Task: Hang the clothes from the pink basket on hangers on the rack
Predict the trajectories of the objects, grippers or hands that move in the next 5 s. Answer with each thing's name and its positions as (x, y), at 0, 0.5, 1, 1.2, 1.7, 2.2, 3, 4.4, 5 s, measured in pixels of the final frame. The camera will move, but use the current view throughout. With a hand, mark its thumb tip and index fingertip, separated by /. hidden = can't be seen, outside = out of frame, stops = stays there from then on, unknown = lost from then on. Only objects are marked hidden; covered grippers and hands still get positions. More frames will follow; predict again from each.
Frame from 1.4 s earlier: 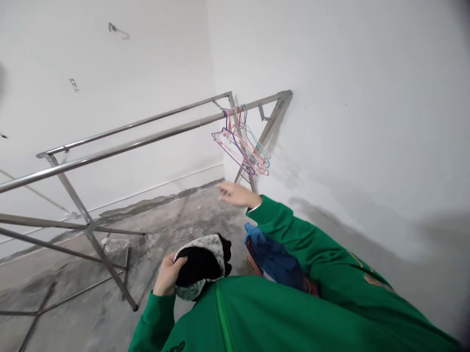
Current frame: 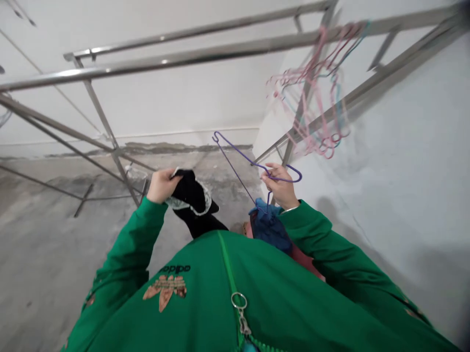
black top with white lace collar: (193, 200) (193, 197) (197, 202) (201, 204) (203, 201) (199, 197) (179, 209) (177, 213) (189, 217)
purple hanger: (253, 171) (227, 164) (202, 157) (205, 158) (219, 159) (215, 164) (195, 201) (178, 176) (175, 185)
left hand: (181, 176)/(182, 177) (183, 177)/(192, 174) (159, 201)/(161, 196) (171, 200)/(170, 196) (167, 203)/(172, 194) (166, 182)/(163, 184) (172, 187)/(176, 183) (157, 186)/(152, 185) (156, 194)/(156, 198)
right hand: (265, 175)/(266, 166) (204, 191)/(200, 177) (214, 175)/(206, 163) (217, 172)/(209, 163) (227, 172)/(219, 163) (218, 176)/(217, 168) (196, 195)/(195, 202) (215, 204)/(212, 201) (225, 184)/(226, 188)

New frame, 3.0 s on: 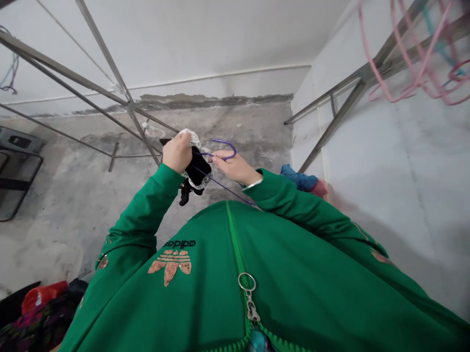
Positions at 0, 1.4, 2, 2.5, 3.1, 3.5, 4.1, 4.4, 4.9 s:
black top with white lace collar: (194, 171) (192, 175) (205, 180) (204, 177) (206, 174) (207, 171) (218, 170) (225, 168) (225, 167)
purple hanger: (211, 164) (192, 134) (189, 144) (189, 145) (189, 139) (196, 140) (220, 126) (226, 124) (230, 122)
left hand: (186, 147)/(191, 142) (169, 144)/(164, 144) (168, 154)/(168, 158) (170, 153)/(167, 159) (168, 147)/(166, 154) (175, 144)/(174, 146) (164, 158)/(162, 151) (160, 159)/(162, 155) (173, 149)/(173, 150)
right hand: (214, 157)/(212, 165) (234, 168)/(231, 164) (250, 144)/(250, 150) (256, 156)/(255, 134) (263, 158)/(256, 140) (256, 143)/(252, 133) (265, 131)/(261, 129) (273, 128)/(268, 129) (275, 129)/(269, 129)

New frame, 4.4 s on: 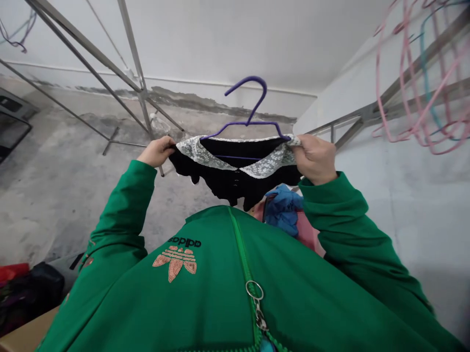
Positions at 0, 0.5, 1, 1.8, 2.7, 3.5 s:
black top with white lace collar: (235, 172) (237, 171) (232, 171) (224, 160) (230, 166) (229, 167)
purple hanger: (246, 130) (252, 128) (248, 129) (230, 114) (245, 120) (252, 128)
left hand: (171, 150)/(173, 147) (189, 143)/(187, 144) (167, 118)/(171, 123) (185, 125)/(181, 121) (195, 127)/(192, 124) (267, 168)/(271, 169)
right hand: (291, 143)/(284, 143) (294, 144)/(287, 143) (289, 145)/(282, 145) (292, 132)/(293, 142) (275, 122)/(272, 117) (256, 130)/(258, 131)

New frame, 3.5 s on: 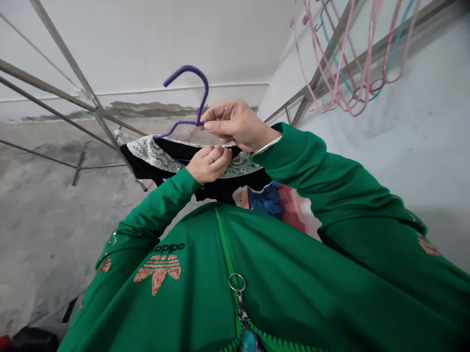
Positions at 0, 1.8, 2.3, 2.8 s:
black top with white lace collar: (191, 168) (200, 176) (182, 173) hidden
purple hanger: (195, 128) (206, 125) (132, 115) hidden
left hand: (228, 160)/(234, 160) (155, 133)/(158, 136) (102, 129)/(100, 120) (90, 166)/(92, 160)
right hand: (199, 129)/(202, 129) (262, 152)/(255, 150) (196, 141)/(187, 142) unknown

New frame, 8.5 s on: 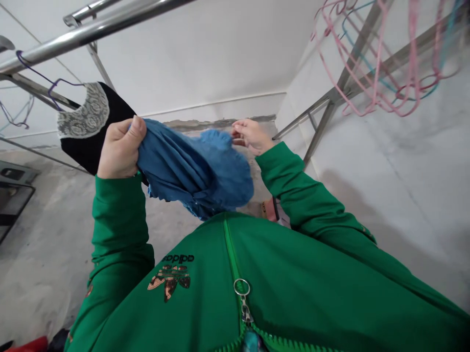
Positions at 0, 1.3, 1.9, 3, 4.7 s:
blue garment: (198, 171) (207, 172) (214, 167) (216, 171) (223, 170)
pink hanger: hidden (369, 21) (285, 135) (235, 159) (253, 118)
left hand: (143, 115)/(144, 142) (182, 128)/(182, 130) (199, 121)/(195, 124) (186, 148)/(191, 145) (216, 138)/(212, 143)
right hand: (231, 125)/(230, 127) (351, 53)/(347, 54) (293, 125)/(289, 123) (233, 157)/(240, 162) (268, 146)/(269, 150)

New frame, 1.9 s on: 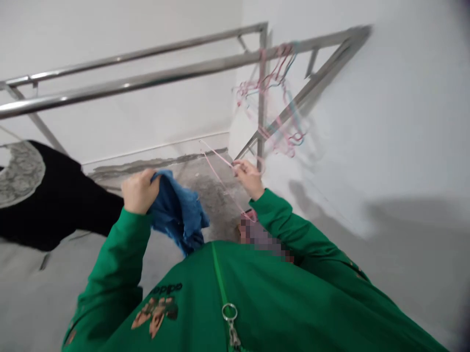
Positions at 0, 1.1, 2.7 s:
pink hanger: (231, 176) (196, 204) (204, 167)
left hand: (157, 175)/(155, 177) (149, 197)/(154, 193) (177, 186)/(174, 190)
right hand: (234, 169)/(232, 167) (194, 202)/(201, 204) (220, 188)/(223, 190)

